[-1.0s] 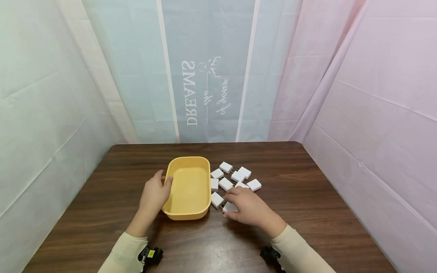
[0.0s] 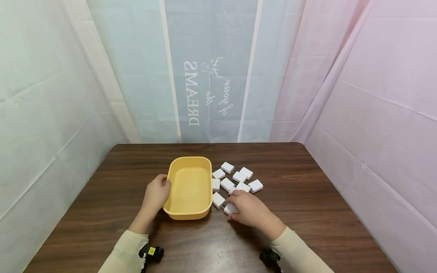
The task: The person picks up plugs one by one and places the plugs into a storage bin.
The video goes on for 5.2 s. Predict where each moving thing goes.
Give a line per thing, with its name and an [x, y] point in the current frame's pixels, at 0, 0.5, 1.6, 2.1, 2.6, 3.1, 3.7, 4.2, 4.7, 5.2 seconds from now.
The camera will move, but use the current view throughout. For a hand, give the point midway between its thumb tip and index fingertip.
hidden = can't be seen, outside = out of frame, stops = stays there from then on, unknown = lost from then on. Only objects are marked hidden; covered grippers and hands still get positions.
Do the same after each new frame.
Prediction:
white charger plug: [231, 209] [231, 209] [230, 209] [230, 208] [229, 206] [228, 203] [224, 197] [214, 193] [203, 193] [195, 198]
right hand: [230, 212] [231, 212] [231, 212] [230, 211] [231, 207] [229, 204] [224, 198] [213, 195] [202, 195] [197, 200]

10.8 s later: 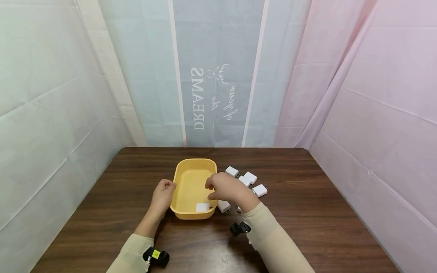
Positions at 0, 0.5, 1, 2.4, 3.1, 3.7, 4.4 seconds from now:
right hand: [210, 195] [221, 189] [229, 189] [234, 189] stops

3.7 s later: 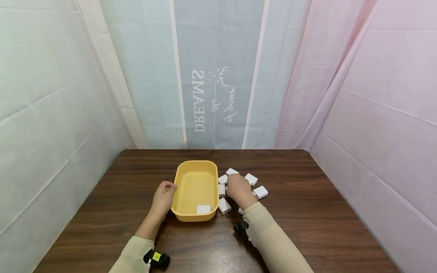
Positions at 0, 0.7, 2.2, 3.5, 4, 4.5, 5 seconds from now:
white charger plug: hidden [228, 185] [225, 180] [214, 180] [209, 185] [205, 188] [204, 191]
right hand: [234, 190] [235, 188] [231, 182] [218, 180] [212, 185] [209, 189] [207, 191]

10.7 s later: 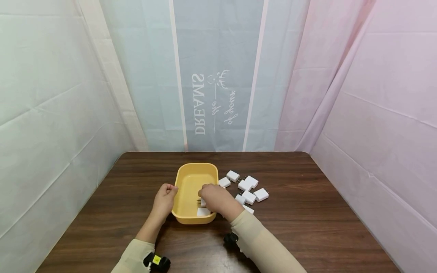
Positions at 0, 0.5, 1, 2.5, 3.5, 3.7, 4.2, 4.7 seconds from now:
right hand: [208, 204] [208, 200] [210, 193] [236, 186] [244, 189] stops

